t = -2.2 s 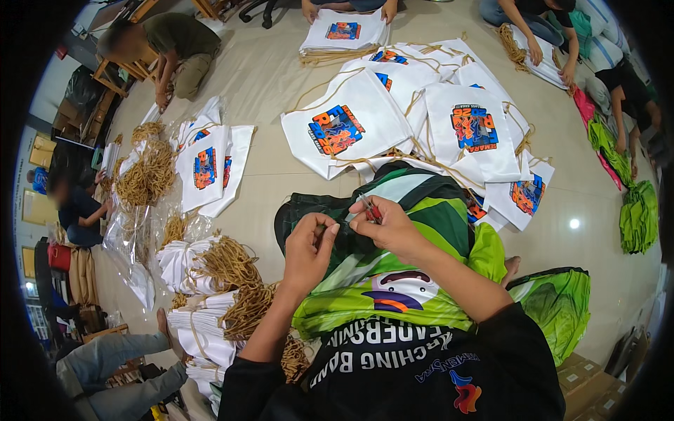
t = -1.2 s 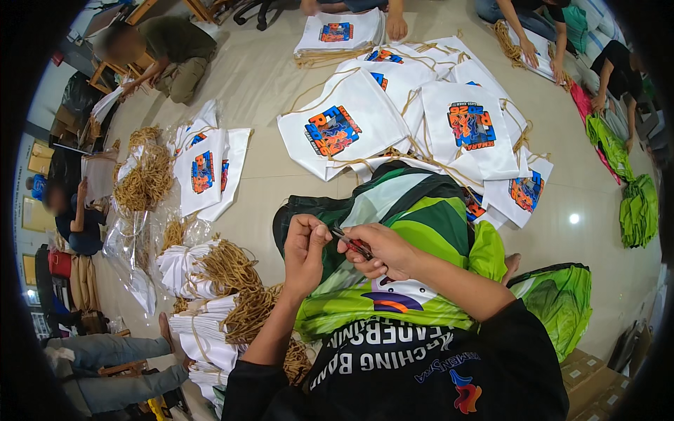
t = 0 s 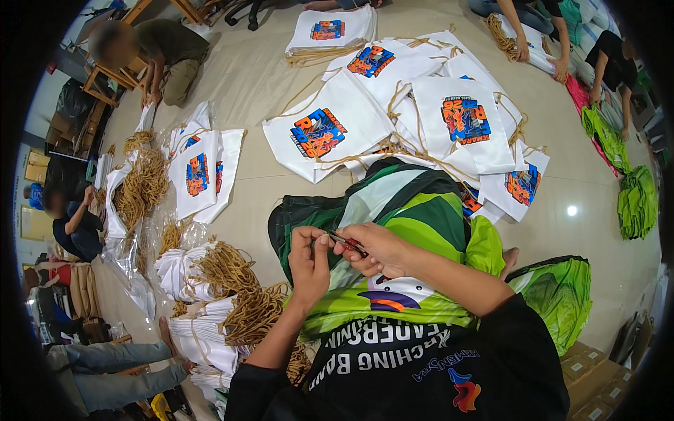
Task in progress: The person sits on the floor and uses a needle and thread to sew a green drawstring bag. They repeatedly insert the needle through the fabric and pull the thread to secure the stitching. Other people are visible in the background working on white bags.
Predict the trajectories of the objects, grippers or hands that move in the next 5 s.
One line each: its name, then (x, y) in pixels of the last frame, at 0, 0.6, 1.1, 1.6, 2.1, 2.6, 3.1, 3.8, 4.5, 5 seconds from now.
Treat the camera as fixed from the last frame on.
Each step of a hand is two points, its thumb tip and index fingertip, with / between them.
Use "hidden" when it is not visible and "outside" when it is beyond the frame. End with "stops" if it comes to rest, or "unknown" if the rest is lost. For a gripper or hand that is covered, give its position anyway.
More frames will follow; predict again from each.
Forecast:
small red thread snips: (348, 243) (352, 232) (356, 222) (375, 201) (362, 208) (363, 209) (363, 212) stops
left hand: (324, 236)/(322, 236) (327, 242)/(324, 241) (317, 237)/(315, 239) (264, 284)/(263, 285) (275, 287)/(275, 275) (321, 217)/(334, 226) (331, 237)/(327, 227) (317, 224)/(324, 227) (307, 260)/(303, 250) (324, 242)/(320, 237)

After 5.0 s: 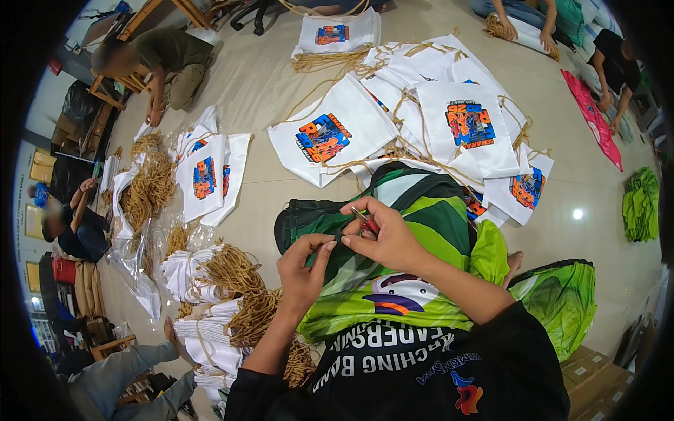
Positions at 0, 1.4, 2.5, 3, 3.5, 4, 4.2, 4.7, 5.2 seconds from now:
small red thread snips: (365, 220) (351, 253) (376, 209) (357, 229) (359, 236) (363, 214) (360, 213) (362, 211) (350, 246)
left hand: (329, 245)/(326, 240) (329, 244)/(329, 244) (287, 316)/(280, 319) (360, 256)/(347, 261) (336, 254)/(336, 245) (326, 254)/(325, 238) (323, 254)/(325, 239) (325, 260)/(321, 239) (323, 254)/(318, 240)
right hand: (347, 242)/(345, 214) (341, 242)/(343, 258) (365, 218)/(371, 213) (346, 242)/(348, 234) (348, 251)/(349, 242) (346, 219)/(352, 228) (348, 221)/(352, 226) (354, 226)/(352, 225) (344, 254)/(338, 243)

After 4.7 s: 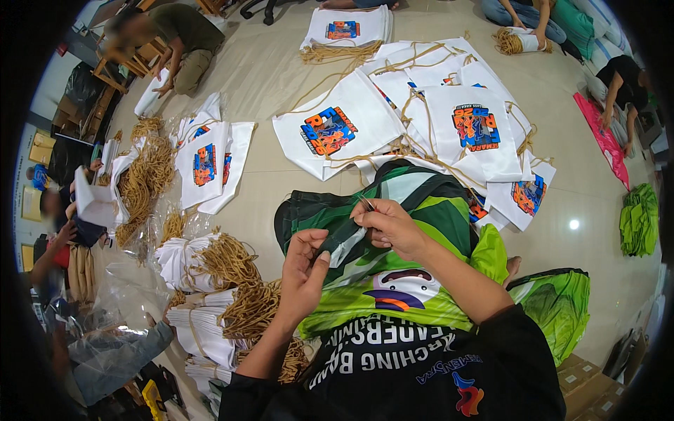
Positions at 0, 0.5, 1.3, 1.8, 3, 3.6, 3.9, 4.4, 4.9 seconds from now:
small red thread snips: (368, 206) (354, 240) (347, 247) (347, 244) (342, 248) (349, 251) (347, 254) (345, 254) (360, 228)
left hand: (327, 254)/(324, 232) (325, 247)/(321, 233) (334, 254)/(330, 247) (318, 245)/(318, 247) (327, 252)/(325, 249) (317, 247)/(321, 249) (321, 249)/(321, 249) (322, 250)/(323, 250) (321, 252)/(325, 253)
right hand: (358, 220)/(357, 220) (348, 248)/(342, 237) (347, 253)/(344, 242) (344, 252)/(348, 237) (339, 255)/(345, 242) (341, 260)/(346, 244) (341, 262)/(348, 248) (339, 259)/(345, 247) (337, 242)/(347, 240)

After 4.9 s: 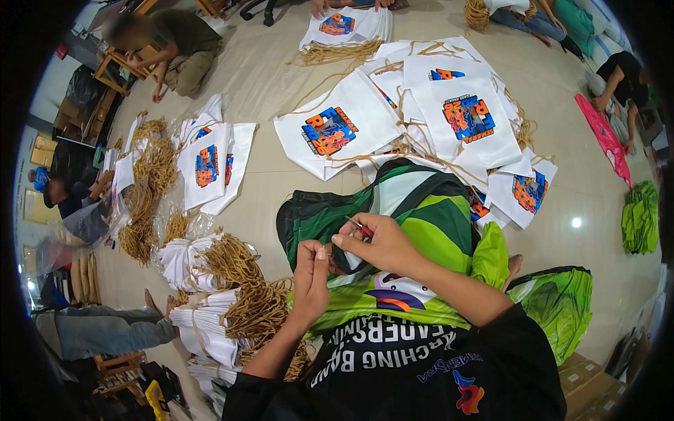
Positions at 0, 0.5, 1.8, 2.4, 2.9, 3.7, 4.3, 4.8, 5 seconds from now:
green patterned fabric bag: (383, 241) (384, 238) (390, 241) (390, 249) (381, 247) (391, 245) (393, 247) (409, 245) (412, 247)
small red thread snips: (361, 227) (377, 221) (425, 163) (415, 173) (365, 194) (392, 206) (465, 198) (483, 222) (464, 230)
left hand: (322, 251)/(327, 252) (286, 340)/(282, 341) (344, 252)/(339, 248) (301, 209)/(296, 206) (303, 236)/(300, 226) (307, 259)/(308, 254) (373, 224)/(374, 211) (438, 214)/(439, 214) (440, 215)/(439, 217)
right hand: (338, 241)/(348, 239) (368, 235)/(369, 227) (419, 167)/(423, 164) (413, 177)/(412, 167) (355, 206)/(351, 189) (384, 214)/(384, 200) (461, 201)/(462, 192) (465, 220)/(473, 208) (450, 231)/(460, 214)

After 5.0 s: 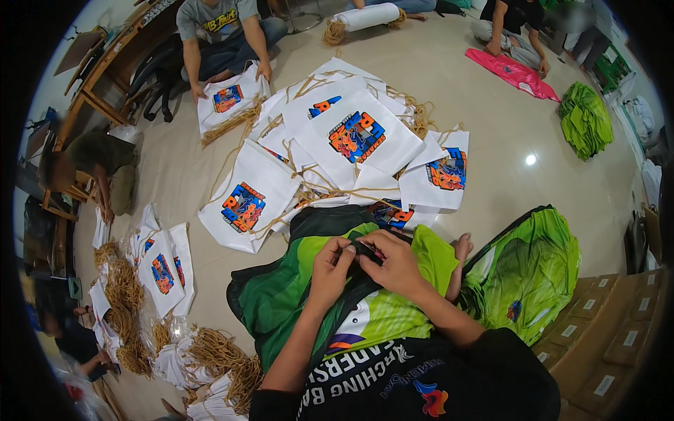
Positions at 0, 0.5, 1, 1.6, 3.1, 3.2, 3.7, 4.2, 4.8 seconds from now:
small red thread snips: (375, 252) (370, 249) (383, 233) (380, 243) (367, 259) (368, 259) (369, 259) (387, 247) (392, 264)
left hand: (349, 247)/(351, 248) (352, 249)/(350, 251) (347, 248)/(343, 249) (364, 263)/(361, 256) (348, 250)/(348, 254) (349, 251)/(348, 255) (345, 248)/(348, 257) (351, 251)/(351, 252) (357, 263)/(354, 259)
right hand: (362, 259)/(364, 239) (360, 257)/(365, 241) (375, 244)/(370, 243) (373, 248)/(378, 253) (361, 261)/(367, 252) (361, 262)/(367, 253) (364, 261)/(368, 255) (364, 259)/(369, 250) (381, 259)/(387, 254)

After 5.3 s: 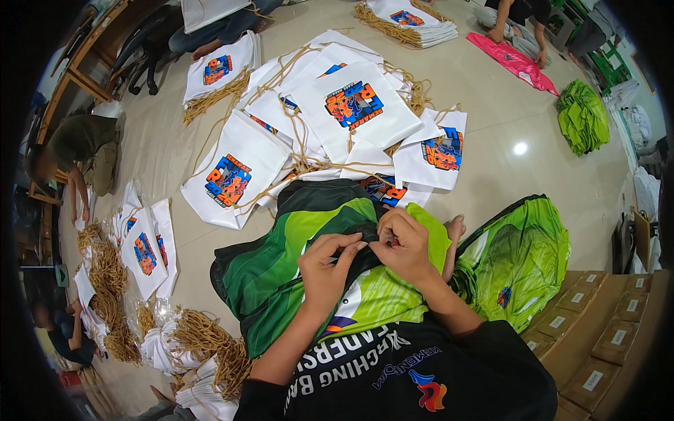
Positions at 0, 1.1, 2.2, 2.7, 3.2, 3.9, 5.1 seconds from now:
small red thread snips: (389, 242) (384, 250) (381, 251) (385, 250) (380, 267) stops
left hand: (357, 245)/(357, 238) (353, 244)/(352, 242) (351, 246)/(348, 241) (353, 252)/(356, 257) (352, 253)/(351, 251) (355, 260)/(352, 256) (356, 257)/(355, 256)
right hand: (375, 241)/(386, 234) (367, 247)/(379, 240) (378, 248)/(379, 242) (380, 249)/(381, 241) (378, 254)/(367, 270) stops

